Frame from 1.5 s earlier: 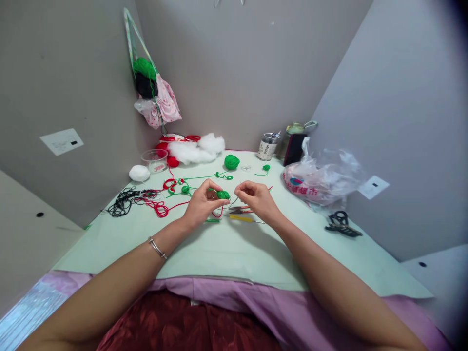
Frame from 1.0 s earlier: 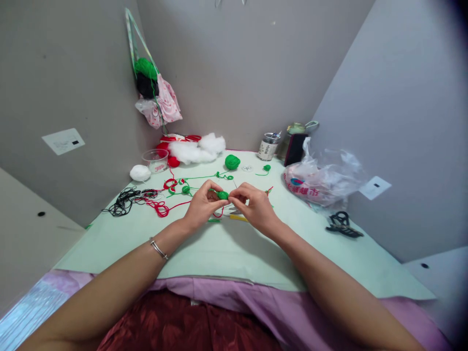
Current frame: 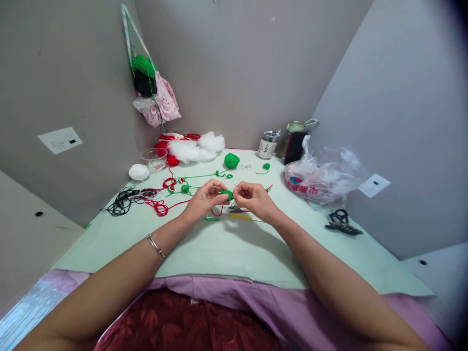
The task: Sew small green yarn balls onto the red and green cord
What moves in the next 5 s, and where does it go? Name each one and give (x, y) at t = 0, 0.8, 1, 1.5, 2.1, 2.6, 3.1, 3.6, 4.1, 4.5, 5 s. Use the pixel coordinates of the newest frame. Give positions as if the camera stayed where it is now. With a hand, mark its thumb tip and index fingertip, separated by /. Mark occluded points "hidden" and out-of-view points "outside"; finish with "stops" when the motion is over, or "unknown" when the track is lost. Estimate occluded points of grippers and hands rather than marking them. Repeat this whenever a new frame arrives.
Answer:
small green crocheted ball: (227, 195) (227, 194) (226, 195) (227, 192) (222, 191) (224, 194) (221, 189) (218, 188) (217, 189) (217, 190) (222, 190)
sewing needle with dark thread: (233, 196) (234, 195) (233, 195) (236, 189) (229, 192) (246, 180) (238, 184) (236, 187) (235, 187) (235, 187) (246, 177)
left hand: (229, 197)/(225, 191) (230, 198)/(230, 191) (229, 200)/(230, 194) (226, 193)/(230, 184) (228, 196)/(228, 186) (228, 200)/(226, 191) (226, 194)/(227, 186) (222, 190)/(225, 185) (223, 193)/(225, 188) (223, 192)/(225, 186) (226, 196)/(230, 186)
right hand: (235, 199)/(236, 199) (237, 197)/(238, 199) (237, 197)/(238, 199) (239, 189)/(239, 192) (232, 195)/(230, 195) (245, 179)/(247, 183) (241, 182)/(243, 186) (238, 186)/(239, 190) (236, 188)/(237, 192) (236, 188)/(237, 191) (247, 178)/(249, 182)

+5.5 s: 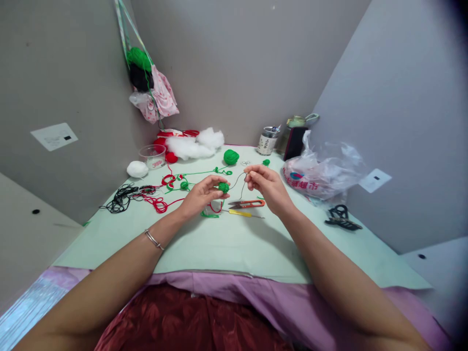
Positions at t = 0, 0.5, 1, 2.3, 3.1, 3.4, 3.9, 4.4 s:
small green crocheted ball: (223, 187) (219, 182) (219, 183) (223, 190) (226, 195) (278, 210) (259, 216) (236, 223)
sewing needle with dark thread: (245, 172) (228, 188) (228, 189) (226, 194) (256, 168) (273, 157) (247, 174) (245, 173)
left hand: (225, 194)/(227, 182) (221, 186)/(222, 176) (221, 186)/(219, 180) (228, 195)/(225, 189) (228, 197)/(227, 191) (225, 193)/(225, 192) (235, 204)/(228, 181) (243, 213)/(245, 217)
right hand: (249, 173)/(246, 173) (233, 189)/(232, 192) (234, 192)/(232, 196) (227, 194)/(230, 194) (258, 165)/(261, 169) (274, 155)/(277, 160) (248, 176)/(248, 180) (247, 176)/(246, 176)

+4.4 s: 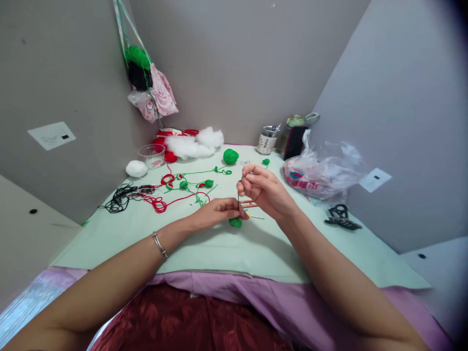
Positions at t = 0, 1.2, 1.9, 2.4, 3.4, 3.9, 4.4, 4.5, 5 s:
small green crocheted ball: (235, 222) (272, 208) (227, 199) (225, 189) (221, 184) (223, 186) (223, 188) stops
sewing needle with dark thread: (245, 173) (262, 160) (292, 141) (244, 175) (230, 188) stops
yellow crochet hook: (247, 214) (241, 215) (238, 230) stops
left hand: (242, 213)/(244, 216) (241, 220)/(242, 200) (236, 207)/(239, 198) (224, 189)/(228, 183) (222, 189)/(219, 179) (225, 193)/(221, 183) (226, 195)/(219, 185) stops
right hand: (246, 175)/(246, 175) (264, 161)/(262, 162) (290, 146)/(287, 151) (248, 175)/(247, 179) (235, 190)/(232, 194) (233, 191)/(230, 193) (233, 191)/(233, 194) stops

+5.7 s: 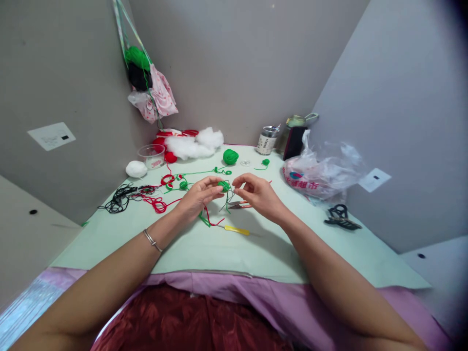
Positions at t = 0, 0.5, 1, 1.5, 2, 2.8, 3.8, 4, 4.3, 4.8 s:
small green crocheted ball: (224, 185) (221, 183) (215, 175) (217, 179) (217, 179) (222, 184) (223, 188) (223, 189) (221, 186) (214, 182)
sewing needle with dark thread: (232, 187) (232, 186) (218, 208) (217, 212) (234, 181) (231, 184) (227, 192) (227, 196) (227, 195) (250, 164)
left hand: (224, 188)/(225, 183) (221, 183)/(221, 179) (215, 176)/(215, 172) (215, 176)/(219, 176) (215, 176)/(221, 178) (220, 180)/(226, 180) (225, 188)/(224, 183) (225, 190)/(222, 184) (222, 186)/(219, 182) (212, 177)/(218, 175)
right hand: (236, 190)/(234, 187) (235, 188)/(234, 191) (222, 206)/(219, 213) (224, 212)/(218, 217) (239, 181)/(236, 184) (236, 183)/(232, 186) (228, 192)/(231, 196) (228, 195)/(230, 200) (229, 196)/(230, 201) (261, 163)/(260, 167)

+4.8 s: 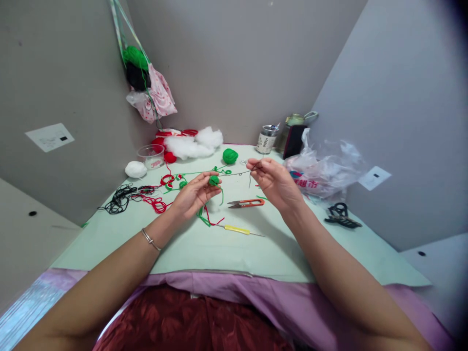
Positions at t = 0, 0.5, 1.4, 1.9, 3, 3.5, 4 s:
small green crocheted ball: (214, 181) (220, 187) (223, 195) (221, 190) (218, 187) stops
sewing needle with dark thread: (249, 163) (235, 178) (229, 190) (245, 176) (259, 161) (235, 181) (231, 184)
left hand: (211, 177)/(217, 174) (220, 182)/(223, 182) (227, 190)/(227, 190) (223, 186)/(222, 185) (224, 194)/(222, 184) (223, 192)/(225, 178) (224, 193)/(225, 179)
right hand: (261, 162)/(260, 166) (239, 181)/(234, 177) (232, 191)/(234, 194) (251, 174)/(247, 179) (266, 158)/(263, 158) (240, 182)/(237, 184) (240, 186)/(232, 189)

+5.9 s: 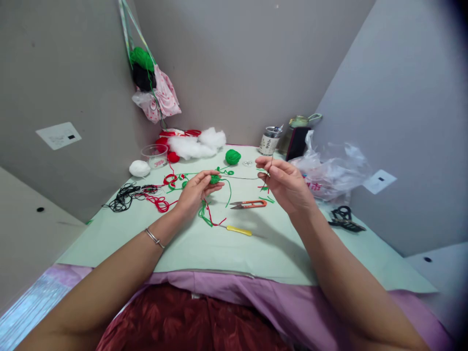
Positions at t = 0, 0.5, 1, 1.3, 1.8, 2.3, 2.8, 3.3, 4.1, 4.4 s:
small green crocheted ball: (214, 179) (213, 177) (223, 182) (224, 183) (224, 185) (224, 187) (225, 187) (226, 189) (230, 191) (232, 193)
sewing needle with dark thread: (256, 163) (249, 174) (234, 184) (234, 186) (233, 188) (231, 189) (231, 188) (233, 188) (241, 183) (237, 186)
left hand: (214, 176)/(218, 174) (212, 175)/(215, 172) (224, 186)/(226, 176) (225, 189)/(227, 178) (226, 192)/(225, 181) (227, 194)/(222, 180) (228, 195)/(223, 179) (228, 196)/(224, 181) (230, 193)/(229, 185) (232, 193)/(232, 187)
right hand: (269, 167)/(268, 172) (255, 175)/(251, 177) (239, 187)/(234, 186) (240, 188)/(235, 189) (240, 190)/(235, 192) (236, 191)/(232, 192) (238, 190)/(231, 191) (238, 192)/(234, 194) (241, 184)/(243, 187) (244, 180)/(243, 181)

